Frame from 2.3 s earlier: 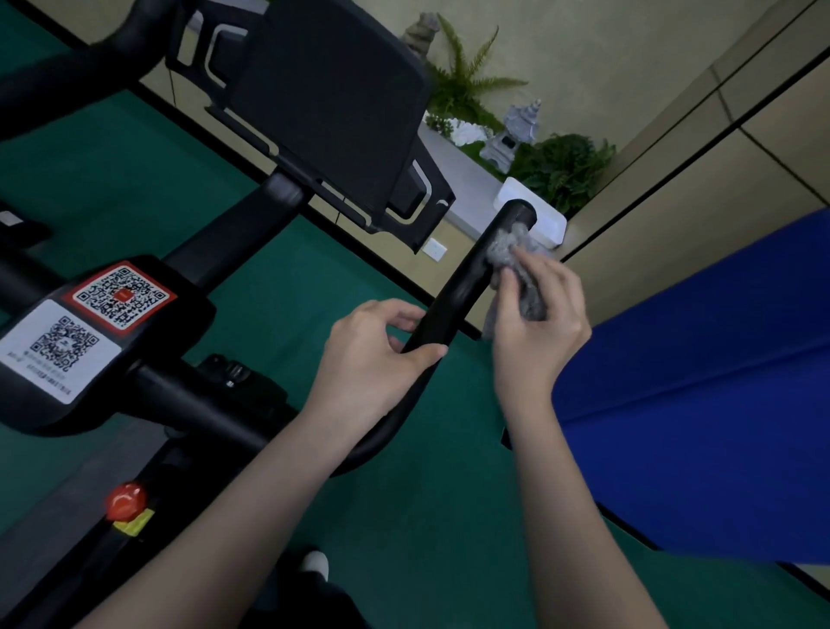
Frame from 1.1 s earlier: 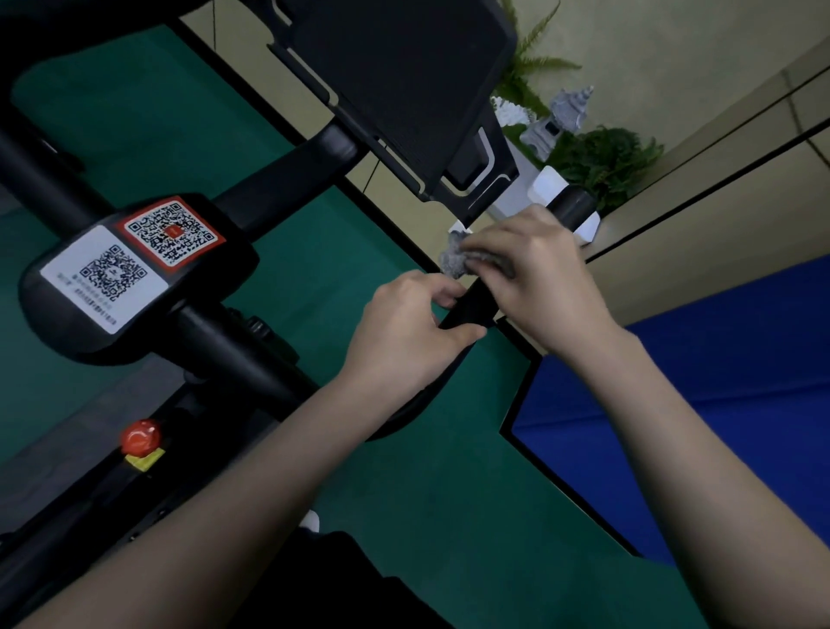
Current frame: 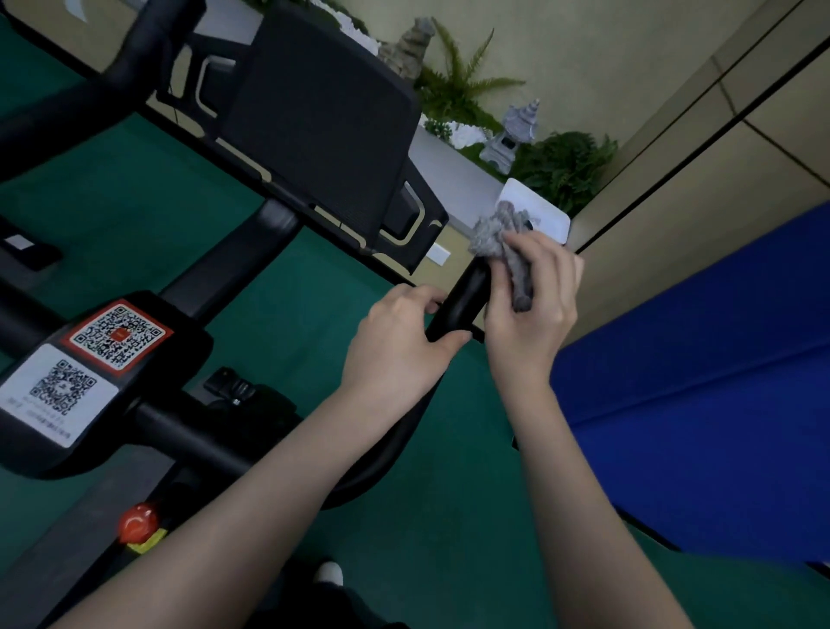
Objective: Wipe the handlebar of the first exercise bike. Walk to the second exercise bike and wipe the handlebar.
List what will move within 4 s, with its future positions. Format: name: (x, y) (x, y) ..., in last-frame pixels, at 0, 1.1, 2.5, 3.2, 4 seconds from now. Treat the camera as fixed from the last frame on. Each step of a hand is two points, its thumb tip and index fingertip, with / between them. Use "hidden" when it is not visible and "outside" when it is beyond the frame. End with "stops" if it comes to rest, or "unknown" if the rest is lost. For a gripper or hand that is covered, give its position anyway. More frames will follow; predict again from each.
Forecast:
gray cleaning cloth: (504, 245) (502, 202) (503, 360) (682, 538) (718, 530)
left hand: (469, 328)/(451, 296) (463, 334)/(453, 299) (466, 325)/(451, 284) (584, 513)/(571, 463) (581, 506)/(563, 463)
right hand: (505, 257)/(511, 237) (503, 192)/(492, 175) (502, 350)/(512, 330) (683, 528)/(688, 518) (717, 525)/(721, 517)

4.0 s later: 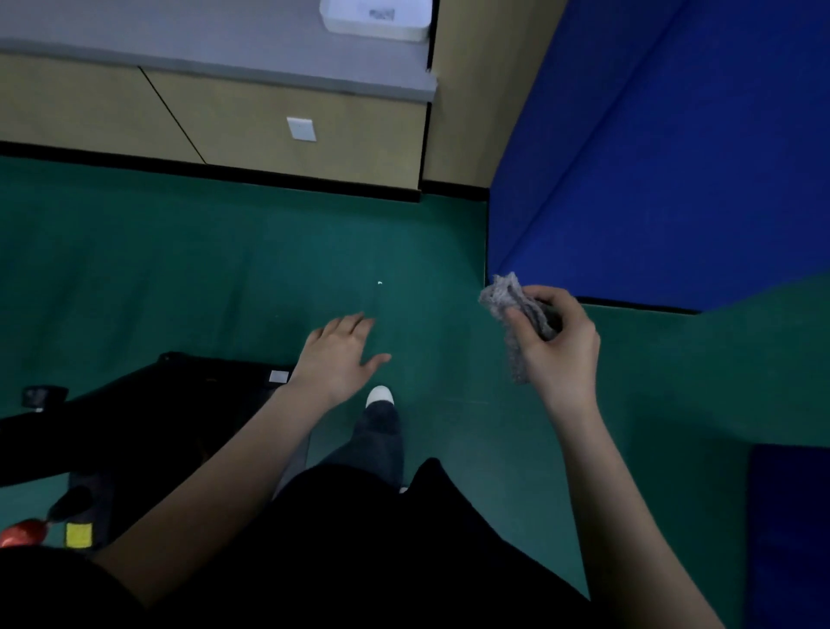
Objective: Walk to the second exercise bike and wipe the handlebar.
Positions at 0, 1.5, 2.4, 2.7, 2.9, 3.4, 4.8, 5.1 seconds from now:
gray cleaning cloth: (515, 313) (372, 4) outside outside outside outside outside outside
left hand: (387, 351)/(370, 312) (307, 125)/(284, 133) (138, 97)/(119, 118) (83, 42)/(67, 67) (48, 18)/(30, 42) outside outside outside
right hand: (509, 308)/(519, 294) (367, 6)/outside outside outside outside outside outside outside

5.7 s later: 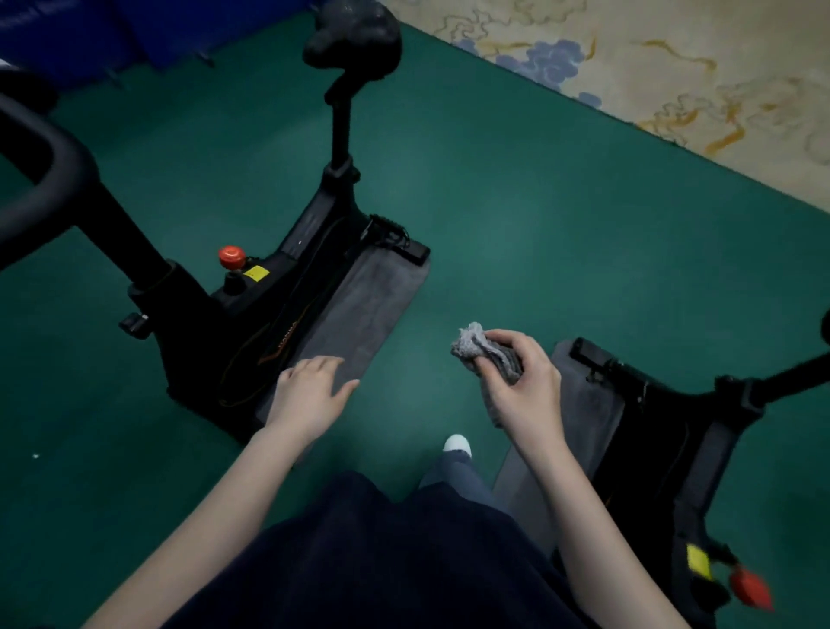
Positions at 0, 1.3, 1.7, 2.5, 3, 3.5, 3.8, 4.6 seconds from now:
gray cleaning cloth: (485, 354) (365, 137) (253, 119) outside outside outside outside outside
left hand: (357, 376)/(341, 351) (302, 255)/(275, 261) (252, 260)/(227, 280) (121, 280)/(88, 329) outside outside outside outside
right hand: (480, 360)/(482, 340) (365, 145)/(355, 131) (256, 130)/(241, 116) outside outside outside outside outside

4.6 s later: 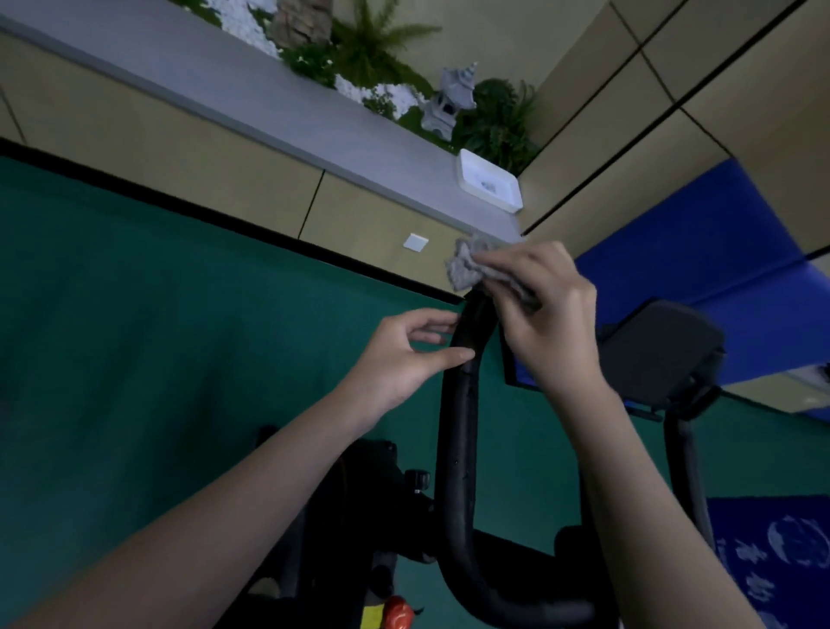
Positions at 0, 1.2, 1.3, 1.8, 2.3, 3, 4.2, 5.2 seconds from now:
gray cleaning cloth: (477, 266) (463, 292) (460, 300) (516, 291) (529, 245) (502, 306) (467, 307) (473, 380)
left hand: (472, 351)/(467, 315) (469, 357)/(459, 324) (467, 362)/(460, 325) (464, 365)/(463, 326) (466, 365)/(463, 329) (463, 364)/(461, 329) (469, 359)/(460, 325) (463, 423)/(450, 380)
right hand: (491, 275)/(480, 254) (476, 304)/(471, 289) (476, 307)/(471, 292) (522, 304)/(527, 291) (551, 238)/(547, 224) (512, 286)/(503, 262) (490, 310)/(478, 297) (483, 396)/(469, 380)

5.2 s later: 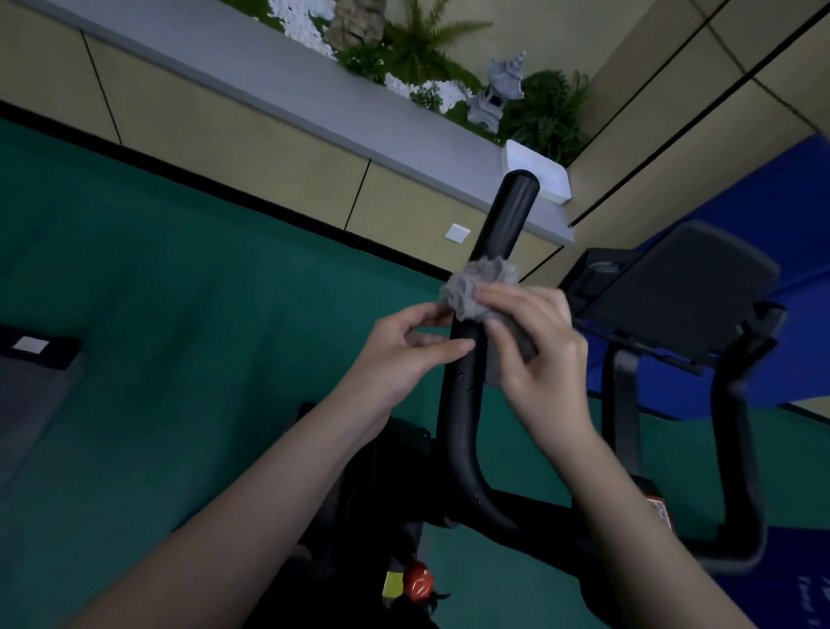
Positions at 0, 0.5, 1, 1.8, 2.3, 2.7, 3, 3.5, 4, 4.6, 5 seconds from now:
gray cleaning cloth: (482, 296) (502, 284) (503, 299) (501, 308) (476, 299) (497, 361) (497, 323) (497, 372) (499, 346) (479, 394) (473, 401)
left hand: (471, 342)/(462, 303) (463, 346)/(461, 305) (460, 323)/(466, 293) (464, 295)/(467, 275) (432, 288)/(453, 281) (450, 254)/(469, 248) (510, 263)/(515, 255) (517, 270)/(496, 271) (518, 262)/(501, 265) stops
right hand: (492, 314)/(478, 295) (513, 290)/(520, 264) (511, 287)/(517, 279) (501, 313)/(514, 290) (469, 324)/(461, 297) (502, 353)/(505, 332) (507, 304)/(493, 295) (499, 342)/(483, 349) (495, 348)/(507, 345) (461, 392)/(484, 400) (458, 403)/(483, 411)

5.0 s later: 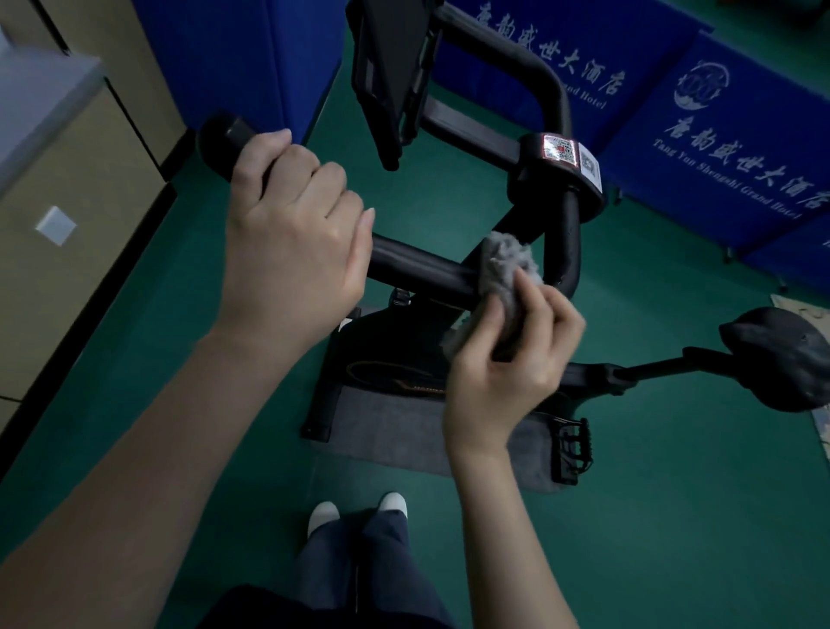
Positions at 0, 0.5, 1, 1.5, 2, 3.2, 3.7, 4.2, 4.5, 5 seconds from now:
gray cleaning cloth: (502, 281) (431, 362) (394, 337) (397, 334) (432, 345) (559, 272) (487, 252) (542, 256) (577, 261) (593, 284)
left hand: (358, 186)/(327, 201) (357, 186)/(326, 202) (356, 189)/(327, 204) (355, 187)/(326, 203) (349, 187)/(321, 205) (445, 258)/(429, 248) (444, 258)/(428, 247) (468, 255)/(444, 250) (506, 269)/(480, 268) (503, 264)/(479, 274)
right hand: (501, 297)/(516, 275) (430, 360)/(462, 337) (391, 303)/(395, 297) (399, 305)/(403, 305) (431, 322)/(432, 320) (562, 290)/(572, 271) (481, 251)/(471, 244) (559, 263)/(543, 249) (586, 276)/(588, 261) (586, 287)/(603, 280)

